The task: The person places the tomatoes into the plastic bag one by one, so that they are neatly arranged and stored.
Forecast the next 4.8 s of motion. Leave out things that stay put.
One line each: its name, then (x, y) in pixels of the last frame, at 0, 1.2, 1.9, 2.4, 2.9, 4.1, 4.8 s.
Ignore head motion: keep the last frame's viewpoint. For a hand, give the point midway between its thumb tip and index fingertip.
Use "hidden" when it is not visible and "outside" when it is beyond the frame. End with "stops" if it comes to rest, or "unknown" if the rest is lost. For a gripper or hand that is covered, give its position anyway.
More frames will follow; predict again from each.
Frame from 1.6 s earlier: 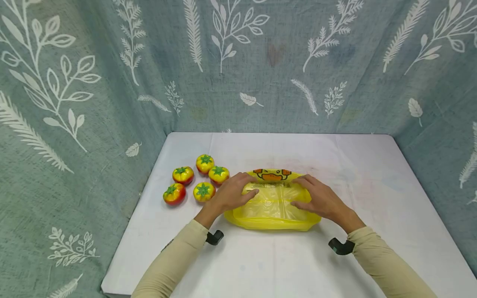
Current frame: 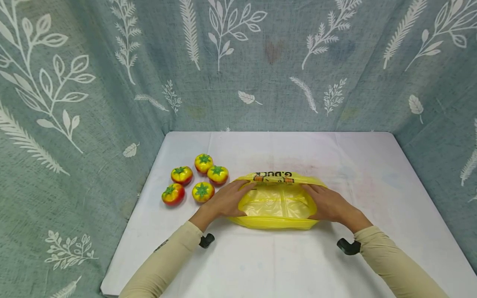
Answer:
left hand: (242, 199) (235, 192) (236, 196) (235, 196) (235, 196) (226, 190) (199, 196)
right hand: (295, 202) (300, 198) (303, 200) (302, 199) (306, 199) stops

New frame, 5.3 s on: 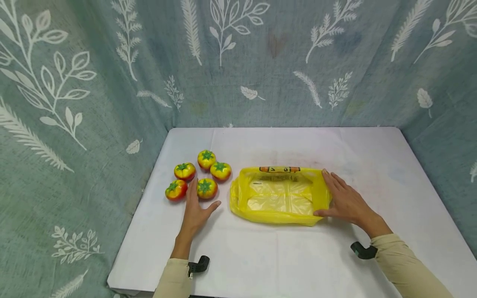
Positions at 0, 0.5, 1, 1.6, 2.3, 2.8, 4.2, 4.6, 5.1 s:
red and yellow tomato: (207, 189) (207, 189) (207, 189) (207, 189) (208, 189) (221, 182) (284, 180) (297, 188) (306, 198)
left hand: (200, 189) (200, 187) (201, 187) (200, 185) (201, 186) (213, 180) (276, 178) (291, 186) (300, 195)

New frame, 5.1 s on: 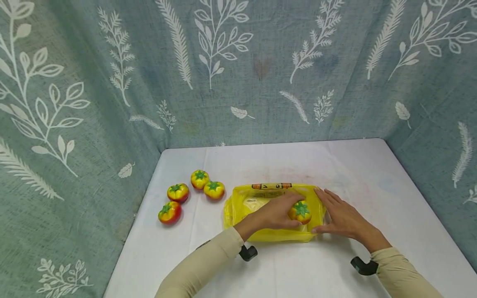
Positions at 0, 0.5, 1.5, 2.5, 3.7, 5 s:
left hand: (294, 211) (297, 219) (298, 218) (292, 214) (218, 179) (145, 198)

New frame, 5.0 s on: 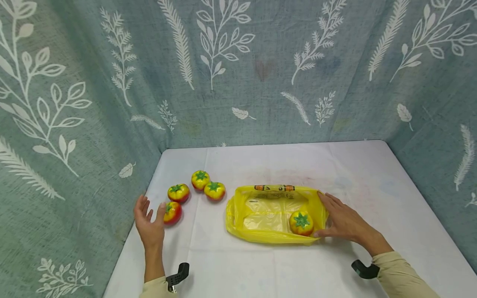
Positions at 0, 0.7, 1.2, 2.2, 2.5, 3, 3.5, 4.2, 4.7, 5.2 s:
red and yellow tomato: (171, 213) (171, 213) (171, 213) (171, 213) (172, 210) (182, 205) (194, 199) (217, 190) (240, 188) (261, 195)
left hand: (145, 198) (154, 204) (156, 206) (164, 208) (166, 206) (177, 200) (190, 196) (214, 188) (238, 188) (258, 194)

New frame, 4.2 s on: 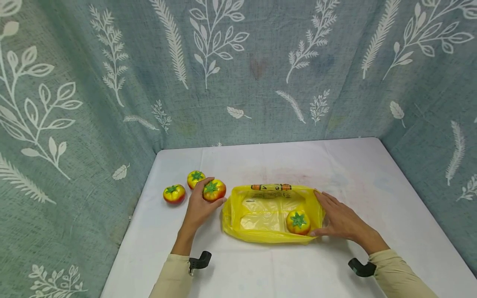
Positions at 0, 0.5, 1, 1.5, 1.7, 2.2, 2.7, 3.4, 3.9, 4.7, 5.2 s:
red and yellow tomato: (214, 190) (236, 188) (258, 194) (271, 196) (275, 197) (284, 199) (291, 198) (295, 198) stops
left hand: (211, 188) (234, 187) (255, 194) (268, 196) (272, 196) (281, 199) (287, 199) (290, 196) stops

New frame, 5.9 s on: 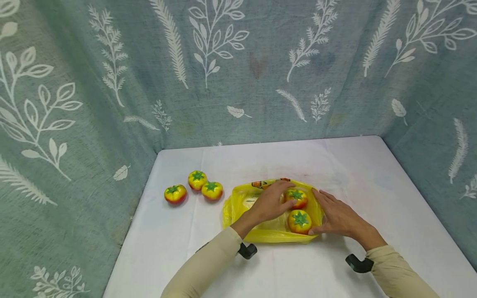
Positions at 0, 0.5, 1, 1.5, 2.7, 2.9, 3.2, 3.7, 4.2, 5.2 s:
red and yellow tomato: (175, 195) (175, 195) (175, 195) (175, 195) (175, 195) (175, 195) (175, 195) (175, 195) (178, 193) (181, 186)
left hand: (286, 193) (262, 182) (203, 166) (175, 165) (156, 178) (157, 181) (159, 184) (163, 187) (171, 187) (176, 180)

